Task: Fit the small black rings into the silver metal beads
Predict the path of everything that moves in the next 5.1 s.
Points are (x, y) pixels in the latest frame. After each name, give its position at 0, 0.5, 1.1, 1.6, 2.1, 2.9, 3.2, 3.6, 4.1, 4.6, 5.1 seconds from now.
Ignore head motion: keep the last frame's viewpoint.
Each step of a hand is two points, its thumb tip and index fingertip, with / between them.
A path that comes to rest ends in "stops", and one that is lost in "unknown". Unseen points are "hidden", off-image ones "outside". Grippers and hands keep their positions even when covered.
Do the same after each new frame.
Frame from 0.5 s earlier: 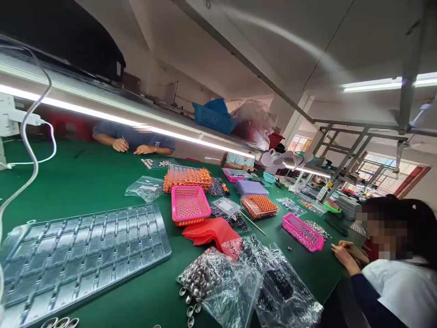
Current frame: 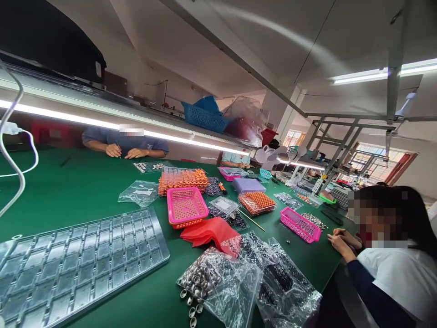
right hand: (327, 234)/(309, 228) outside outside outside outside outside outside outside outside outside outside

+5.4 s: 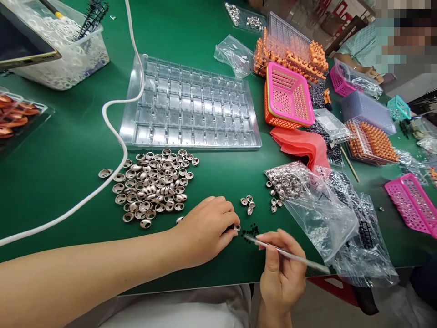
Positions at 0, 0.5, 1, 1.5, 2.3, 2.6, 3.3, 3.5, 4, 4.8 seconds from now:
metal tweezers: (287, 254) (313, 268) (295, 255) (283, 239) (272, 237) (269, 237) (268, 238) (267, 237) (268, 238) (264, 242)
right hand: (270, 249)/(282, 232) (299, 260)/(300, 232) (279, 248)/(270, 242) (278, 234)/(279, 227) (292, 238)/(266, 246) (286, 239)/(261, 252) (284, 238)/(259, 251) (283, 238)/(259, 251) (284, 241)/(259, 253) (277, 244)/(254, 255)

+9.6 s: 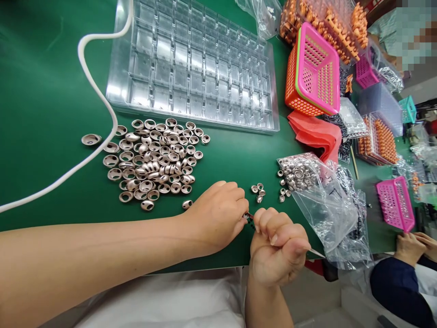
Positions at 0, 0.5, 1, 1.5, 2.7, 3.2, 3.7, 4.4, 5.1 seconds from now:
metal tweezers: (285, 237) (284, 230) (282, 224) (282, 222) (283, 228) (282, 232) (282, 230) (288, 230) (286, 229)
right hand: (307, 241)/(275, 249) (301, 231)/(272, 245) (302, 220)/(275, 237) (299, 215)/(277, 235) (295, 225)/(272, 241) (289, 223)/(270, 241) (289, 224)/(270, 243) (311, 227)/(284, 243) (303, 224)/(278, 240)

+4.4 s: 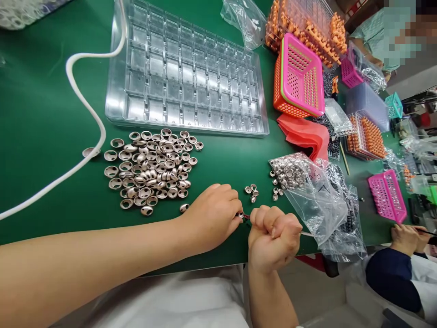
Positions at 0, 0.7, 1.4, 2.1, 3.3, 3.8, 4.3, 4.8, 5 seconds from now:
metal tweezers: (279, 226) (276, 225) (272, 223) (276, 225) hidden (268, 219) (306, 220) (297, 226) (295, 223)
right hand: (298, 222)/(275, 238) (291, 219)/(269, 235) (280, 215)/(265, 236) (291, 219)/(271, 236) unknown

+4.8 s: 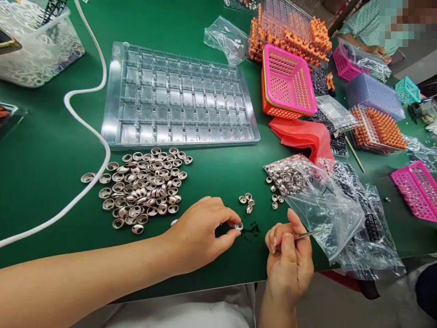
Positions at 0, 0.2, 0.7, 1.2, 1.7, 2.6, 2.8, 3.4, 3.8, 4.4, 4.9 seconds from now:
metal tweezers: (298, 237) (295, 233) (300, 235) (281, 237) (264, 234) (264, 241) (265, 243) (263, 239) (268, 244) (265, 242) (264, 245)
left hand: (236, 229)/(239, 228) (234, 228)/(238, 229) (234, 230)/(235, 230) (235, 231)/(234, 232) stops
right hand: (288, 231)/(290, 212) (287, 230)/(288, 209) (291, 233)/(284, 222) (297, 230)/(269, 254) (279, 228)/(249, 238) (252, 229)/(240, 255) (252, 231)/(236, 256) (281, 234)/(246, 238) (287, 237)/(252, 247) (287, 236)/(250, 250) (280, 237)/(254, 253)

